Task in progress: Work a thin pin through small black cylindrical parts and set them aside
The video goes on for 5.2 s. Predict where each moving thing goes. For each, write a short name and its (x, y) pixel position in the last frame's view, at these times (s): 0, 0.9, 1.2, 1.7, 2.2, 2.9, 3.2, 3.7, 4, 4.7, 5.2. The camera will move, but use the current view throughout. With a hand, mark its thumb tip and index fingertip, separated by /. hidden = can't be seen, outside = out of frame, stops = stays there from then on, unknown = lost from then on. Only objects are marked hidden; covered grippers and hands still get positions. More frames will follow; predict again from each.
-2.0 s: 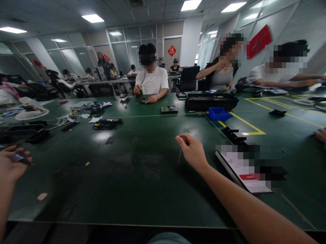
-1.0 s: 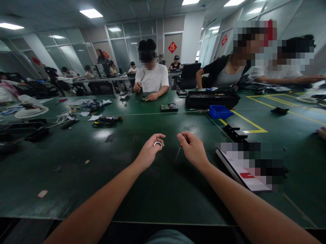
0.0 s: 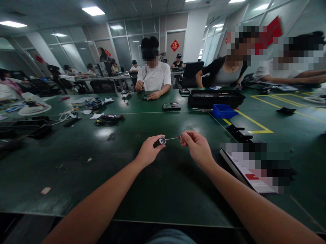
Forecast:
small round metal insert: (162, 141) (163, 142) (163, 143) (162, 142) (163, 142) (163, 141) (164, 142) (164, 144) (165, 145) (169, 151) (169, 151)
left hand: (163, 146)/(165, 136) (164, 147)/(166, 137) (164, 147)/(167, 139) (163, 147)/(165, 138) (163, 147)/(166, 139) (164, 145)/(167, 136) (164, 146)/(166, 138) (165, 148)/(167, 139) (165, 149)/(167, 140) (160, 141)/(159, 133) (166, 143)/(165, 143)
right hand: (182, 133)/(180, 136) (181, 134)/(181, 141) (178, 136)/(185, 148) (178, 141)/(176, 139) (181, 138)/(176, 138) (187, 131)/(185, 136) (187, 131)/(184, 134) (183, 134)/(181, 137) stops

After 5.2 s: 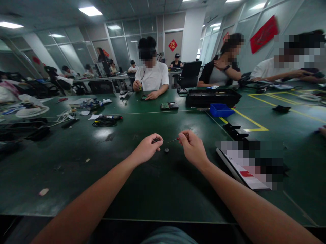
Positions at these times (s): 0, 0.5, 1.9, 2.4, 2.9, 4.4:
left hand: (163, 142)/(163, 143) (166, 151)/(167, 151) unknown

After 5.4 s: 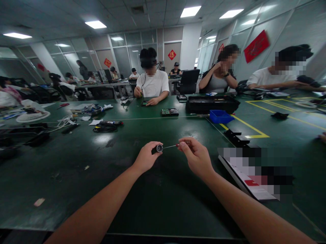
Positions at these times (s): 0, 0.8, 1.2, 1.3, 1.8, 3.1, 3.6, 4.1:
right hand: (181, 143)/(178, 142) (176, 146)/(175, 144) (173, 148)/(182, 156) (173, 147)/(182, 156) (173, 149)/(176, 151) (180, 142)/(175, 146) stops

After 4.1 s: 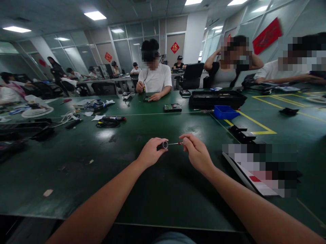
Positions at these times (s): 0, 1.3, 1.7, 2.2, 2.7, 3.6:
left hand: (167, 149)/(169, 141) (166, 149)/(170, 140) (166, 150)/(171, 141) (166, 150)/(170, 141) (165, 150)/(168, 142) (167, 149)/(169, 148)
right hand: (184, 137)/(179, 140) (189, 134)/(185, 137) (186, 136)/(183, 138) stops

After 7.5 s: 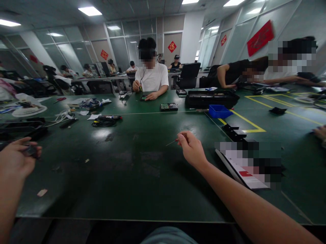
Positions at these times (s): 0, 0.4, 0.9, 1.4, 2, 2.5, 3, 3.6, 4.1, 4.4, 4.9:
black cylindrical part with silver rim: (31, 150) (101, 134) (154, 141) (156, 143) stops
left hand: (34, 145)/(36, 140) (102, 130)/(103, 123) (157, 145)/(159, 134) (157, 147)/(161, 138) (159, 147)/(162, 139) stops
right hand: (179, 135)/(177, 138) (179, 135)/(177, 138) (177, 137)/(175, 138) (179, 135)/(176, 137) (178, 136)/(176, 135) (178, 135)/(176, 135) (174, 137)/(177, 144) (175, 139)/(172, 143) (175, 140)/(171, 144) (174, 142)/(170, 139) (176, 137)/(175, 138)

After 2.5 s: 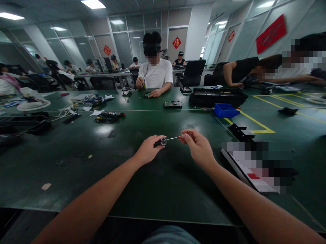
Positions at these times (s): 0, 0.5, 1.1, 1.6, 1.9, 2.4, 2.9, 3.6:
right hand: (184, 134)/(181, 133) (180, 136)/(182, 142) (180, 137)/(176, 141) (180, 139)/(176, 142) (179, 140)/(175, 137) (181, 136)/(180, 136) (188, 131)/(185, 134) (178, 137)/(181, 142)

